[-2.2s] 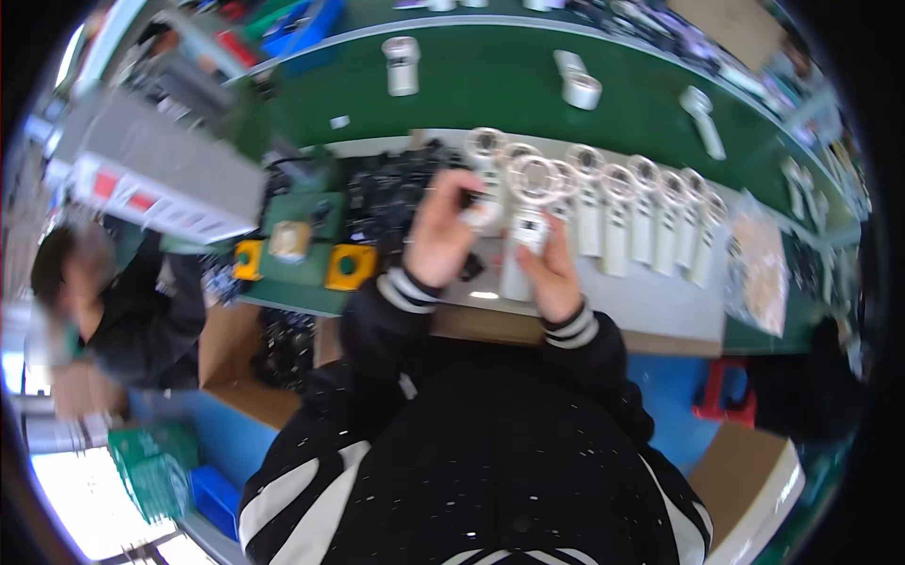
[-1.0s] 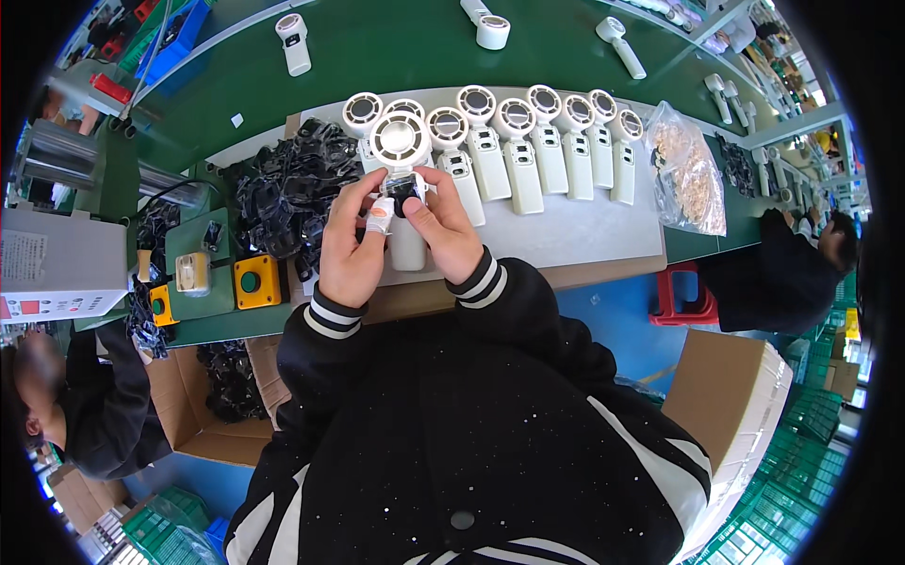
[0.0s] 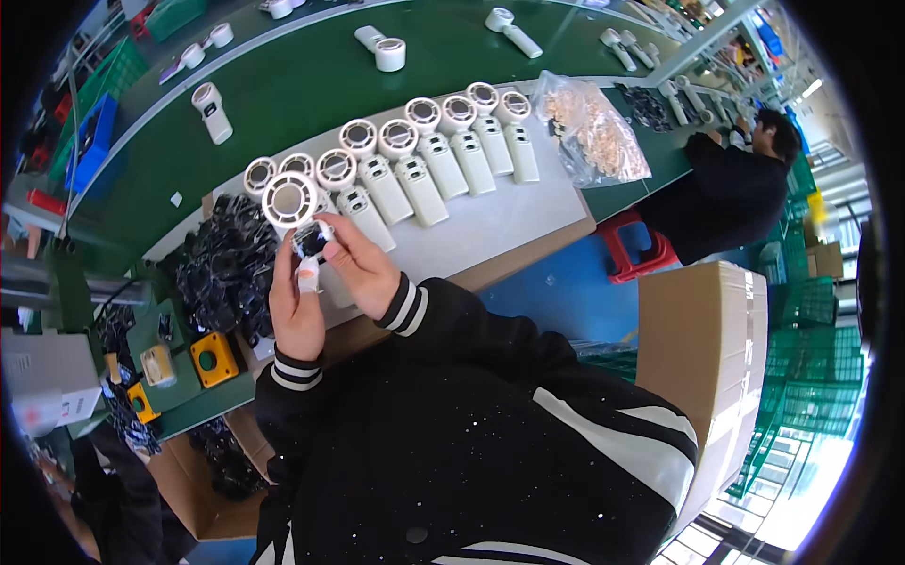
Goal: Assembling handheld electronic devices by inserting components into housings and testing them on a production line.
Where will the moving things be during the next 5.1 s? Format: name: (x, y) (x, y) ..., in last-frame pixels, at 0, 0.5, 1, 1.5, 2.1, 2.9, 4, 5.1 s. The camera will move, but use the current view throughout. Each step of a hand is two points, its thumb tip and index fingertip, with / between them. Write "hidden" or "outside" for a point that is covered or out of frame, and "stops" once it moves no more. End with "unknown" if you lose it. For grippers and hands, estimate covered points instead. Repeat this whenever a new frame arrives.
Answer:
white handheld fan: (304, 233) (312, 232) (315, 223) (296, 103) (407, 37) stops
white handheld fan: (382, 49) (382, 49) (382, 49) (382, 49) (383, 49) (386, 48) (384, 278) (329, 234)
small black display cover: (311, 242) (322, 238) (305, 159) (296, 99) (407, 33) stops
left hand: (311, 270)/(298, 229) (321, 269)/(303, 226) (306, 258)/(295, 230) (280, 256)/(269, 222) (320, 314)/(320, 296) (324, 321)/(308, 265) (392, 313)/(381, 256) (371, 286)/(315, 233)
right hand: (330, 249)/(317, 219) (343, 243)/(329, 206) (327, 242)/(313, 214) (331, 135)/(328, 159) (389, 36)/(402, 37) (408, 59)/(393, 37) (547, 121)/(553, 120) (359, 246)/(350, 234)

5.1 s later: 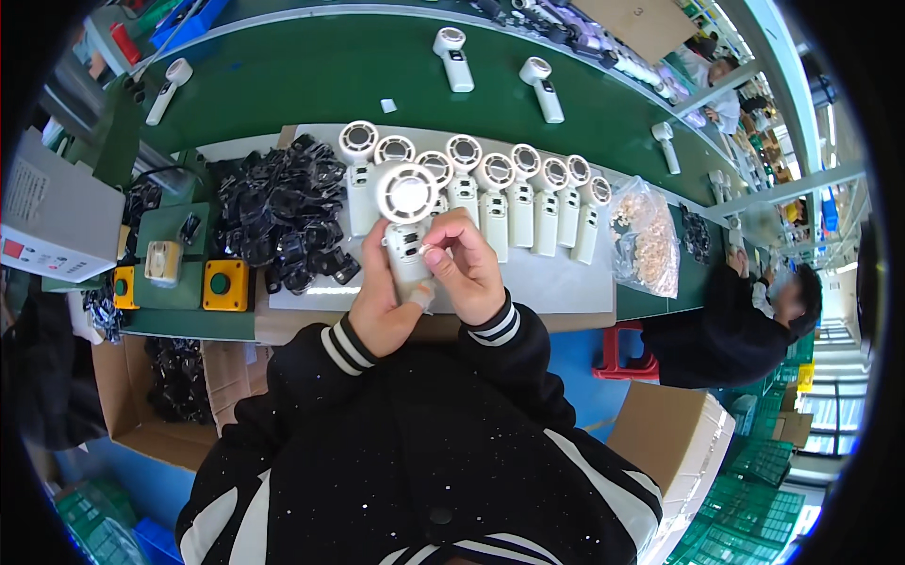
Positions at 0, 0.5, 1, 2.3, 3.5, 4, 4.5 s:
white handheld fan: (407, 229) (395, 218) (411, 226) (397, 231) (389, 231) (406, 216) (423, 216)
small black display cover: hidden hidden (280, 210) (342, 237) (374, 239) (392, 241) (423, 157)
left hand: (418, 293)/(391, 220) (407, 284)/(383, 214) (276, 215)/(283, 196) (344, 253)/(357, 205) (357, 263)/(361, 219) (376, 261)/(374, 212) (380, 238)/(373, 202)
right hand: (430, 254)/(428, 239) (402, 246)/(404, 211) (402, 252)/(403, 210) (377, 258)/(384, 214) (383, 261)/(387, 216) (407, 246)/(406, 204) (403, 219)/(393, 199)

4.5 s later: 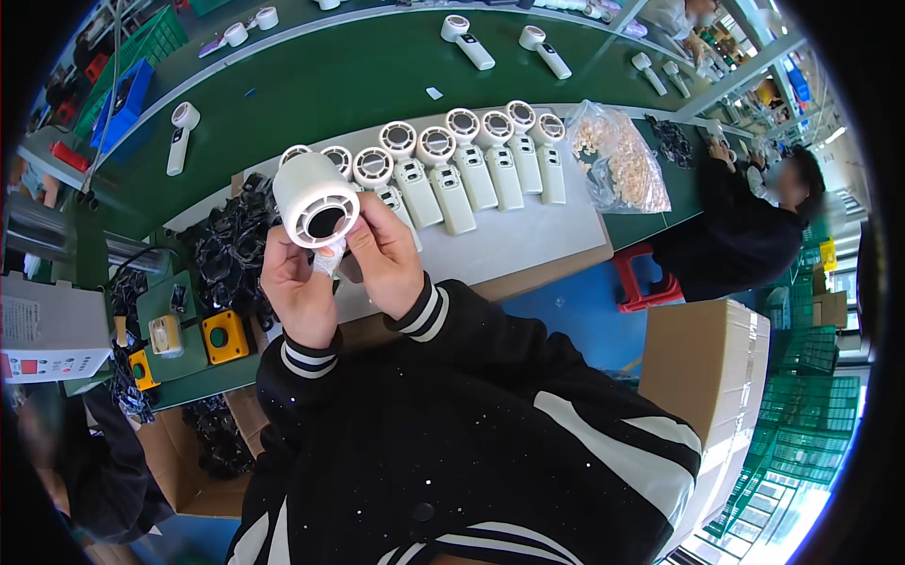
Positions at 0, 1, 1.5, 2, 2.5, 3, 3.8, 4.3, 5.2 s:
white handheld fan: (322, 223) (356, 71) (401, 79) stops
white handheld fan: (294, 155) (294, 155) (294, 155) (294, 155) (294, 155) (318, 202) (330, 225) stops
small black display cover: (357, 160) (375, 69) hidden hidden hidden hidden hidden hidden hidden
small black display cover: hidden hidden (281, 208) (362, 210) (344, 213) (362, 228) (314, 228) (284, 229) (305, 228)
left hand: (331, 251)/(312, 221) (309, 236)/(304, 199) (281, 221)/(270, 201) (367, 221)/(363, 209) (359, 221)/(354, 210) (368, 230)/(364, 219) (335, 261)/(339, 238) (300, 247)/(294, 214) (304, 239)/(304, 213)
right hand: (343, 227)/(330, 212) (398, 69)/(410, 69) (599, 141)/(598, 142) (607, 157)/(610, 157) (587, 155)/(590, 155) (598, 156)/(599, 156) (354, 208)/(342, 205) (351, 229)/(342, 224) (342, 229)/(338, 221)

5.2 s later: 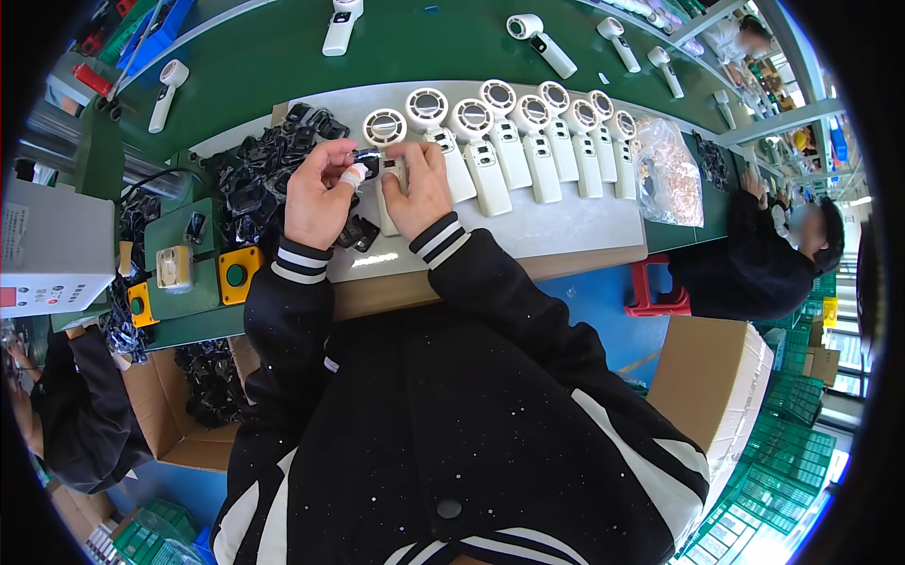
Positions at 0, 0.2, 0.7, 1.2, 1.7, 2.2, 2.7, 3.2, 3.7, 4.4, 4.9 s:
white handheld fan: (389, 169) (389, 169) (390, 168) (393, 171) (386, 160) (418, 110) (478, 82) (350, 32) (421, 18) stops
white handheld fan: (440, 143) (440, 143) (440, 143) (440, 143) (440, 143) (440, 143) (440, 143) (440, 143) (477, 136) (428, 150) (428, 150)
small black display cover: (366, 164) (384, 165) (421, 146) (395, 168) (395, 159) (444, 122) (373, 47) (351, 27) (420, 14) stops
left hand: (353, 178)/(358, 150) (361, 175)/(366, 152) (384, 170)/(382, 154) (365, 169)/(357, 160) (366, 168)/(363, 149) (374, 170)/(376, 120) (400, 125)/(405, 84) (353, 11)/(346, 8) (459, 194)/(466, 165) (317, 131)/(328, 112) (320, 124)/(333, 113)
right hand: (395, 175)/(393, 165) (400, 173)/(401, 167) (422, 155)/(424, 153) (405, 172)/(410, 161) (399, 165)/(392, 145) (417, 145)/(412, 105) (430, 120)/(430, 81) (652, 173)/(655, 164) (643, 167)/(643, 170) (460, 160)/(452, 146) (430, 165)/(431, 158)

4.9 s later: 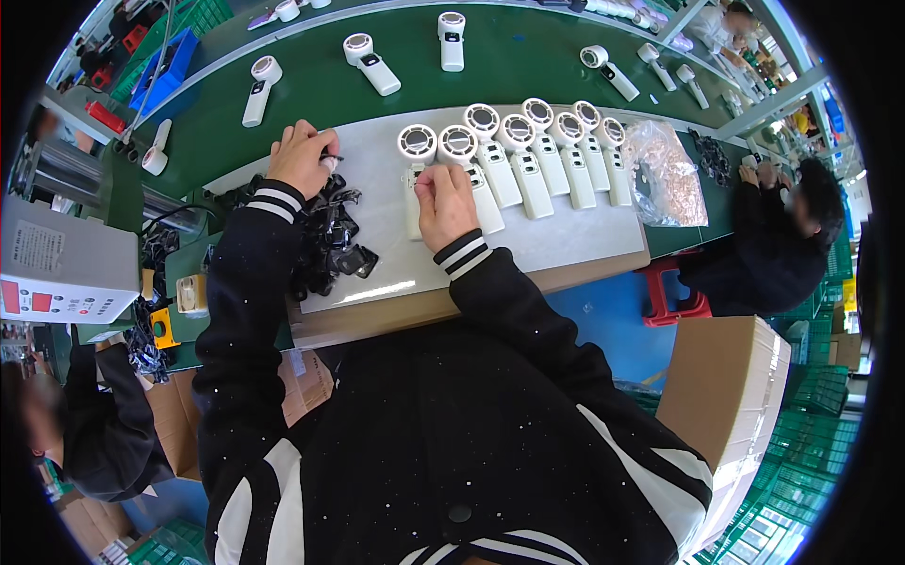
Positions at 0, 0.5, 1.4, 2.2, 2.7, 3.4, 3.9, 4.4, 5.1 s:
white handheld fan: (417, 179) (417, 179) (417, 179) (401, 183) (428, 150) (485, 79) (402, 73) (464, 51) (464, 51)
white handheld fan: (470, 177) (470, 177) (470, 177) (470, 177) (470, 177) (470, 177) (470, 177) (468, 195) (428, 196)
small black display cover: (331, 157) (389, 175) (384, 167) (402, 176) (434, 151) (475, 97) (401, 71) (464, 48) (464, 48)
left hand: (321, 161)/(332, 150) (376, 184)/(386, 166) (371, 183)/(376, 175) (381, 191)/(381, 182) (392, 177)/(402, 142) (426, 105)/(430, 78) (381, 75)/(374, 66) (478, 201)/(483, 188) (319, 156)/(325, 141)
right hand: (423, 192)/(422, 186) (418, 181)/(419, 175) (411, 189)/(414, 177) (414, 184)/(417, 180) (424, 170)/(422, 143) (463, 110)/(471, 81) (657, 189)/(655, 178) (626, 169)/(626, 165) (647, 161)/(646, 160)

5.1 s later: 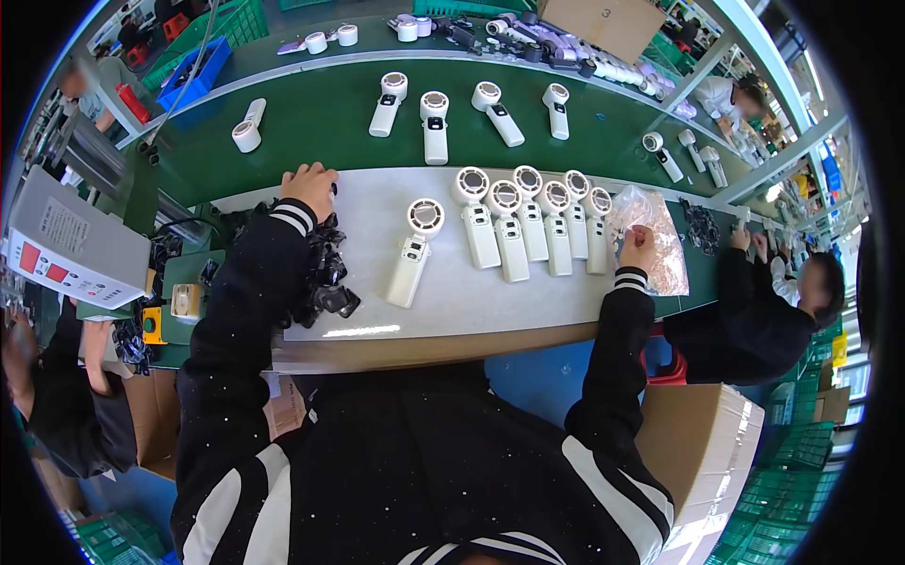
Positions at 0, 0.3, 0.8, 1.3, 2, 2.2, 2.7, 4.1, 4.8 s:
white handheld fan: (414, 251) (414, 251) (414, 251) (414, 251) (414, 251) (414, 251) (413, 251) (376, 191) (410, 119)
white handheld fan: (249, 127) (249, 127) (249, 127) (249, 127) (249, 127) (249, 127) (249, 127) (249, 127) (345, 104)
small black display cover: (334, 188) (336, 188) (395, 246) (383, 245) (391, 227) (408, 242) (410, 248) hidden (409, 116)
left hand: (323, 195)/(330, 181) (327, 194)/(333, 181) (385, 244)/(393, 232) (376, 251)/(381, 234) (380, 242)/(384, 231) (390, 252)/(394, 240) (393, 254)/(397, 238) (408, 219)/(410, 190) (384, 113)/(379, 94)
right hand: (633, 232)/(633, 230) (646, 240)/(644, 240) (492, 238)/(484, 238) (424, 262)/(416, 259) (417, 252)/(425, 247) (418, 253)/(426, 248) (427, 258)/(432, 248) (428, 212)/(426, 191) (615, 252)/(618, 260)

